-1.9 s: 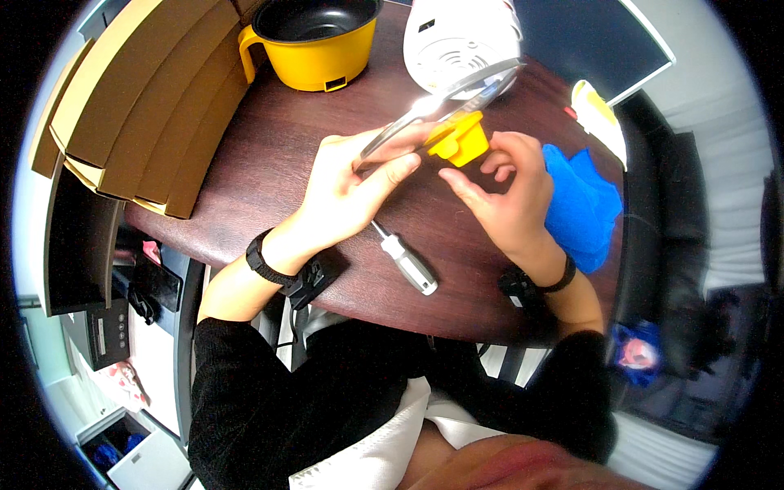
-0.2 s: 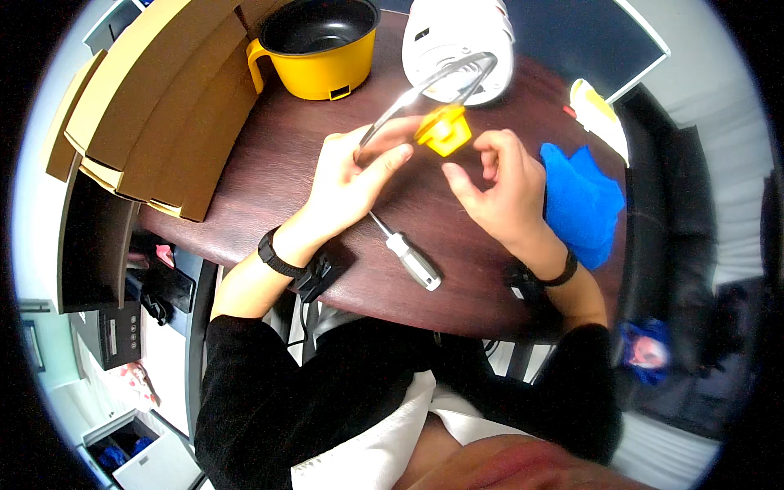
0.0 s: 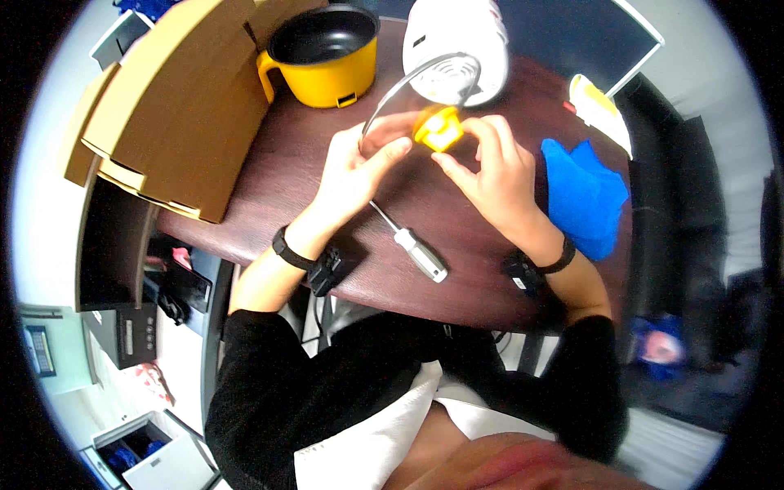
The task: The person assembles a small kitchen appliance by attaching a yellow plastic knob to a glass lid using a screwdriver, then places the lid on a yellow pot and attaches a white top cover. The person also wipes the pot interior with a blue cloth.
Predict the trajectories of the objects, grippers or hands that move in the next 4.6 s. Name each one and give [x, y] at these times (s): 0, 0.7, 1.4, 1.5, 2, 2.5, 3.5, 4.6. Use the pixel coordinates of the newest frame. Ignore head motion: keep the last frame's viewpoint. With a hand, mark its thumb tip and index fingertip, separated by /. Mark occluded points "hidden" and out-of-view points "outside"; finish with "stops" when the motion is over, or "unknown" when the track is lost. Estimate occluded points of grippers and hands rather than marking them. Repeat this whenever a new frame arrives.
round glass lid: [420, 105] [474, 182] [464, 185] [464, 186] [499, 157] [511, 214] [510, 219] [506, 209]
yellow plastic knob: [437, 129] [490, 186] [485, 188] [483, 188] [499, 162] [513, 208] [509, 217] [504, 205]
left hand: [410, 146]/[415, 118] [455, 173]/[472, 164] [440, 171]/[457, 164] [441, 171]/[458, 165] [444, 197]/[494, 167] [473, 242]/[513, 228] [464, 231]/[512, 218] [460, 218]/[508, 207]
right hand: [440, 159]/[466, 130] [503, 206]/[509, 189] [494, 199]/[491, 177] [491, 204]/[488, 181] [487, 207]/[502, 164] [487, 225]/[501, 184] [521, 200]/[489, 210] [532, 199]/[493, 185]

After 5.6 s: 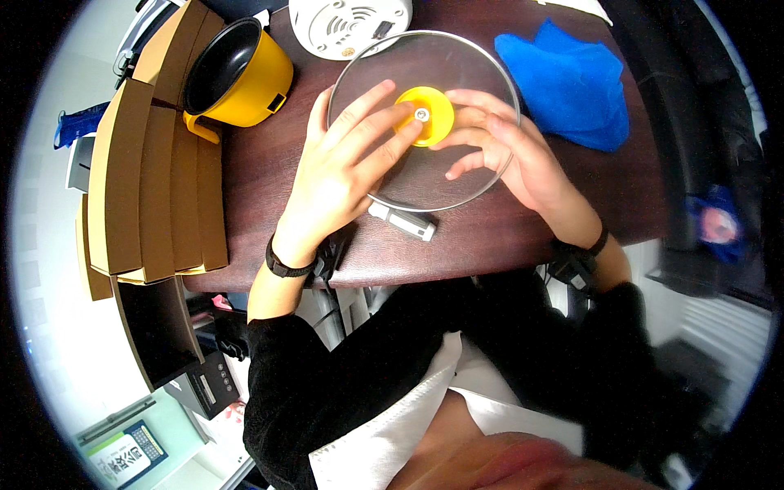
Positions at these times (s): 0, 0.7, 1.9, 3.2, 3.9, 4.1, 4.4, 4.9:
round glass lid: [424, 120] [418, 126] [345, 91] [365, 109] [369, 116] [369, 116] [364, 113] [374, 115]
yellow plastic knob: [424, 116] [421, 122] [346, 89] [366, 109] [370, 115] [368, 115] [362, 113] [372, 116]
grey and white screwdriver: [381, 211] [381, 211] [381, 211] [474, 124] [478, 122] [474, 117] [462, 115] [473, 117]
left hand: [385, 156]/[422, 127] [307, 107]/[388, 89] [307, 127]/[338, 75] [337, 151]/[355, 91] [341, 156]/[363, 96] [343, 160]/[362, 96] [343, 148]/[357, 93] [361, 131]/[359, 87]
right hand: [493, 107]/[444, 95] [488, 113]/[442, 103] [421, 197]/[427, 167] [495, 141]/[490, 112] [507, 137]/[489, 110] [507, 131]/[481, 104] [509, 127]/[473, 101] [517, 128]/[483, 102]

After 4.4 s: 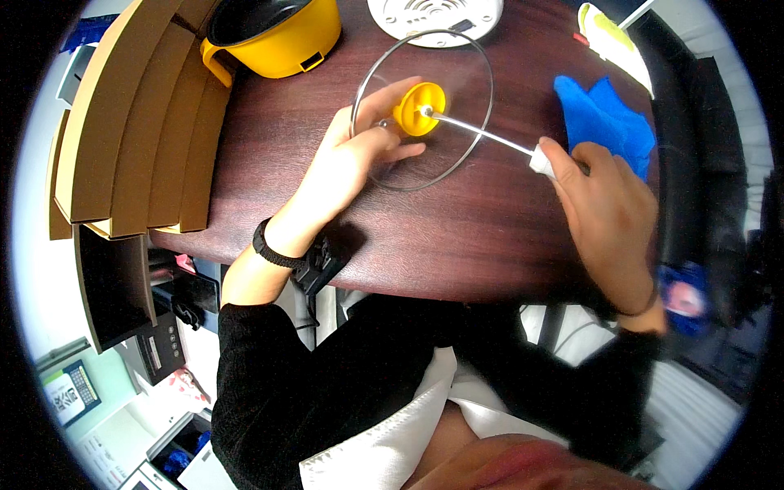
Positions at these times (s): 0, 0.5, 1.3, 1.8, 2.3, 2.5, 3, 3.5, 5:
grey and white screwdriver: [539, 157] [548, 164] [499, 188] [529, 160] [532, 163] [532, 162] [527, 165] [510, 155] [476, 183]
left hand: [390, 140]/[418, 84] [415, 129]/[423, 79] [398, 114]/[413, 72] [401, 117]/[416, 75] [407, 122]/[423, 79] [406, 120]/[421, 78] [405, 123]/[422, 82] [407, 124]/[424, 83] [395, 122]/[408, 80]
right hand: [568, 180]/[547, 144] [575, 184]/[555, 149] [503, 200]/[484, 210] [531, 176]/[542, 154] [534, 183]/[545, 153] [535, 183]/[547, 154] [529, 182]/[535, 151] [512, 167]/[510, 148] [464, 171]/[445, 141]

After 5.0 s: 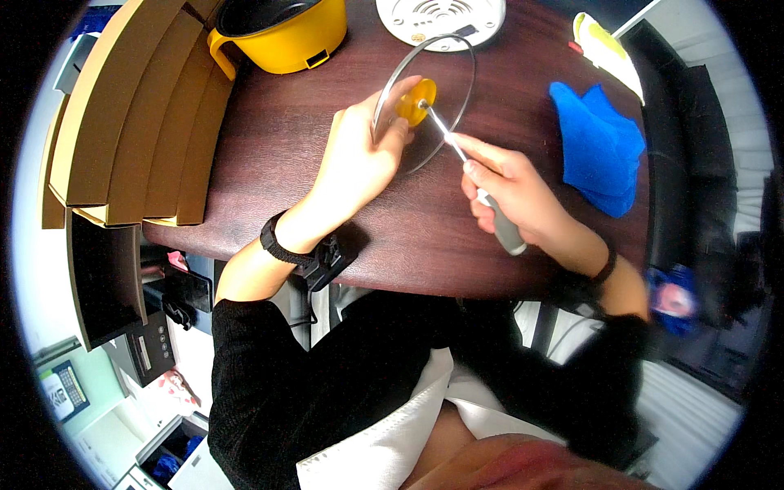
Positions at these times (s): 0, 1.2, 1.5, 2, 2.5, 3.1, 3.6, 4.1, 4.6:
round glass lid: [423, 103] [424, 107] [420, 103] [434, 114] [429, 107] [432, 109] [434, 111] [422, 97] [413, 77]
yellow plastic knob: [418, 103] [422, 106] [414, 102] [427, 111] [426, 107] [431, 107] [433, 109] [418, 95] [412, 75]
grey and white screwdriver: [478, 180] [510, 135] [490, 160] [517, 153] [511, 147] [516, 153] [518, 154] [495, 156] [482, 160]
left hand: [402, 119]/[415, 79] [408, 118]/[425, 80] [401, 119]/[411, 82] [411, 123]/[430, 88] [410, 120]/[427, 81] [415, 123]/[427, 83] [416, 122]/[428, 84] [402, 114]/[414, 71] [394, 97]/[401, 54]
right hand: [466, 169]/[447, 140] [512, 151]/[481, 120] [473, 155]/[454, 127] [506, 152]/[489, 124] [515, 158]/[492, 127] [517, 164]/[497, 134] [518, 166]/[500, 135] [482, 148]/[466, 124] [465, 144]/[443, 141]

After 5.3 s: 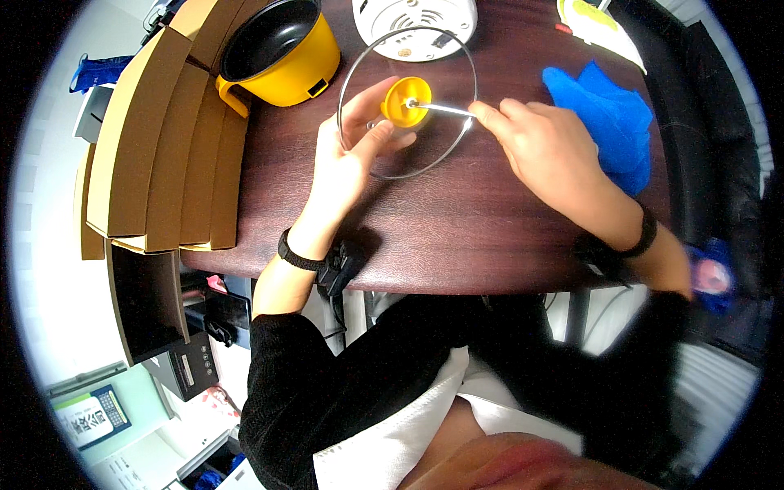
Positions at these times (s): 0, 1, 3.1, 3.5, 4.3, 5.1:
round glass lid: [407, 102] [408, 105] hidden [404, 112] [391, 112] [392, 112]
yellow plastic knob: [407, 102] [405, 104] hidden [404, 112] [393, 112] [395, 113]
grey and white screwdriver: [505, 126] [489, 162] [496, 148] [490, 149] [480, 148] [482, 156]
right hand: [501, 131]/[483, 109] [468, 143]/[451, 142] [487, 151]/[477, 131] [484, 153]/[470, 132] [471, 150]/[453, 132] [476, 156]/[454, 135]

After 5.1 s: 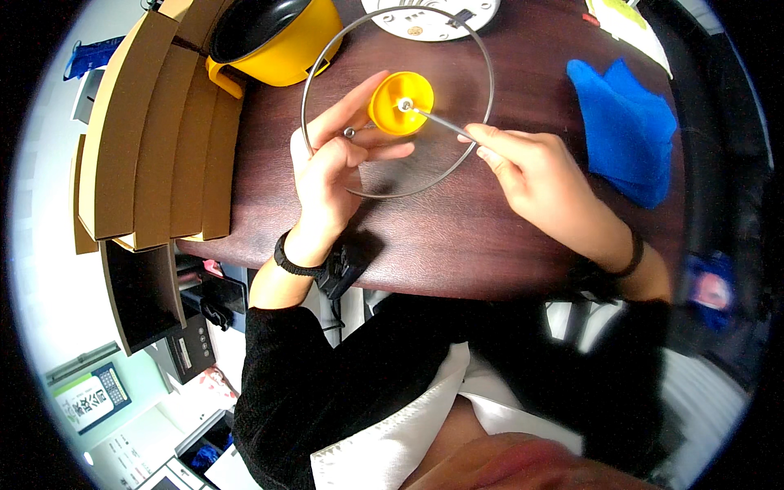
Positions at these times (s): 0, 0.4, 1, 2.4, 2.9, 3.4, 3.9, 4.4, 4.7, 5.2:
round glass lid: [398, 102] [398, 101] [406, 109] [409, 111] [406, 115] [406, 115] [404, 108] [409, 115] stops
grey and white screwdriver: [497, 156] [488, 163] [492, 156] [503, 146] [490, 162] [487, 176] [504, 144] [511, 147] [517, 142] [505, 148]
left hand: [354, 147]/[380, 77] [354, 147]/[374, 79] [371, 151]/[390, 84] [372, 143]/[395, 81] [367, 152]/[392, 92] [373, 148]/[395, 87] [363, 134]/[388, 80] [373, 139]/[400, 89] stops
right hand: [491, 156]/[467, 130] [478, 158]/[458, 133] [481, 154]/[461, 138] [501, 156]/[480, 127] [475, 155]/[460, 150] [462, 161]/[447, 167] [495, 152]/[480, 125] [499, 155]/[482, 126] [506, 152]/[488, 123] [497, 154]/[476, 129]

